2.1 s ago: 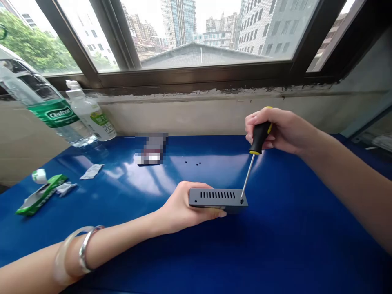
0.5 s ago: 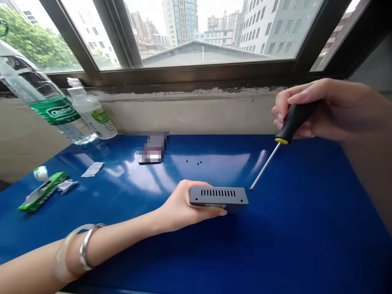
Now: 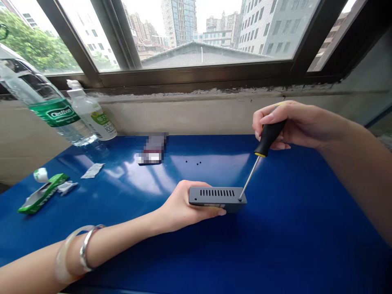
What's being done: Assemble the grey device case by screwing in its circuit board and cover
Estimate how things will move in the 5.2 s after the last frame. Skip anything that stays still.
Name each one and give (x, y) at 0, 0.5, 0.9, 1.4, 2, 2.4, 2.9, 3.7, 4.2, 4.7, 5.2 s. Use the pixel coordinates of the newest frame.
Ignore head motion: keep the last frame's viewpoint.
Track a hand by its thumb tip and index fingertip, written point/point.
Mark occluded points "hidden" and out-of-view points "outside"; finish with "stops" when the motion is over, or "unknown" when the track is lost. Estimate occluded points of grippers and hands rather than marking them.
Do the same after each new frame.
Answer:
black and yellow screwdriver: (261, 154) (261, 154) (258, 154) (261, 153) (266, 155) (271, 154) (265, 154) stops
right hand: (262, 124)/(263, 136) (259, 123)/(262, 137) (258, 124)/(261, 138) (262, 121)/(263, 135) (270, 123)/(273, 139) (278, 120)/(280, 137) (267, 121)/(272, 139) (266, 122)/(272, 138) (266, 121)/(270, 137) stops

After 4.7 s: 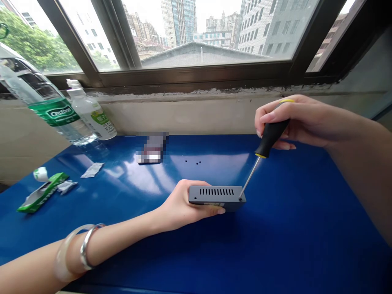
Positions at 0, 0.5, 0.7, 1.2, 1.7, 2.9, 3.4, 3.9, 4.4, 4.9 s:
black and yellow screwdriver: (262, 154) (262, 152) (262, 152) (265, 153) (266, 153) (262, 154) (263, 154) (271, 157) (274, 156) (279, 154)
small black screw: (240, 198) (240, 197) (240, 197) (240, 196) (240, 196) (239, 197) (240, 197) (238, 198) (231, 197) (222, 196)
right hand: (261, 123)/(266, 138) (262, 121)/(266, 136) (263, 121)/(267, 136) (269, 121)/(272, 138) (273, 121)/(274, 137) (263, 121)/(269, 139) (265, 123)/(268, 140) (276, 125)/(277, 140) unknown

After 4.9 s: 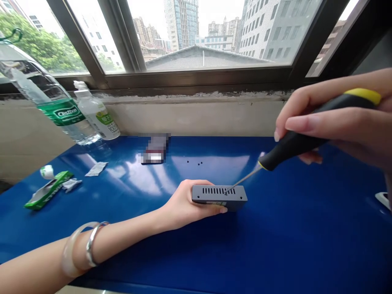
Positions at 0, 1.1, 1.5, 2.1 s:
black and yellow screwdriver: (279, 154) (251, 149) (250, 149) (247, 147)
small black screw: (226, 193) (207, 183) stops
left hand: (226, 213)/(222, 199) (211, 187)/(214, 186) stops
right hand: (283, 124)/(283, 138) (261, 121)/(262, 135) (259, 121)/(261, 139) (255, 103)/(260, 132)

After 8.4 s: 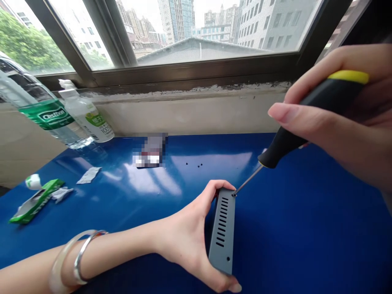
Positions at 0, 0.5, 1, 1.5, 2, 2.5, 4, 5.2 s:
black and yellow screwdriver: (279, 148) (265, 146) (253, 140) (241, 133) (245, 134) (245, 138) (238, 136) (239, 137)
grey vented device case: (223, 229) (223, 224) (224, 209) (223, 210) (223, 209) (223, 210) (220, 208) (220, 209)
small black screw: (234, 194) (236, 194) (235, 189) (234, 185) (234, 186) (235, 188) (232, 187) (232, 189)
left hand: outside/(238, 193) (234, 290)/(238, 190) (241, 273)/(234, 181) (241, 276)/(234, 180) (239, 275)/(234, 181) (239, 274)/(235, 181) (233, 267)/(235, 180) (232, 268)/(234, 180)
right hand: (273, 112)/(289, 123) (282, 97)/(263, 111) unknown

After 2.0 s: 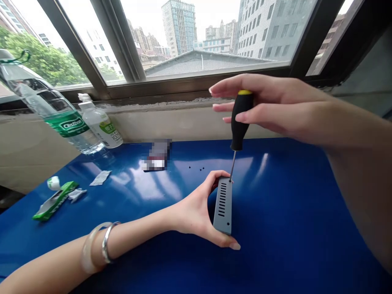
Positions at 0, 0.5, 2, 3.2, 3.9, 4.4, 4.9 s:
left hand: (237, 260)/(233, 181) (237, 259)/(233, 181) (232, 253)/(233, 180) (230, 254)/(233, 180) (230, 252)/(233, 180) (229, 253)/(233, 181) (227, 253)/(232, 180)
right hand: (234, 115)/(210, 97) (234, 119)/(208, 94) (234, 100)/(211, 107) (227, 120)/(209, 104) (218, 127)/(243, 127) (216, 126)/(211, 105) (241, 122)/(219, 102)

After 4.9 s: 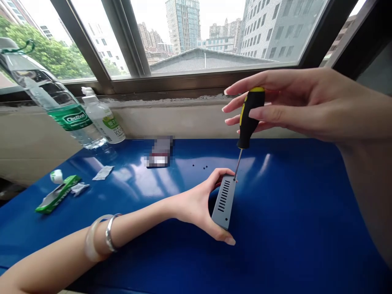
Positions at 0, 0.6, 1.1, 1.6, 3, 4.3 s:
black and yellow screwdriver: (245, 138) (246, 139) (247, 141) (248, 139) (227, 131) (242, 136)
small black screw: (234, 180) (234, 180) (235, 180) (235, 180) (243, 188) (244, 188)
small black screw: (204, 168) (204, 168) (204, 168) (204, 168) (201, 163) (216, 180)
left hand: (233, 249)/(238, 178) (234, 248)/(239, 179) (233, 249)/(238, 178) (232, 247)/(238, 179) (225, 205)/(242, 179) (222, 186)/(224, 179)
right hand: (254, 118)/(232, 96) (253, 124)/(232, 100) (241, 133)/(233, 104) (242, 130)/(239, 105) (230, 113)/(228, 107) (246, 113)/(237, 100)

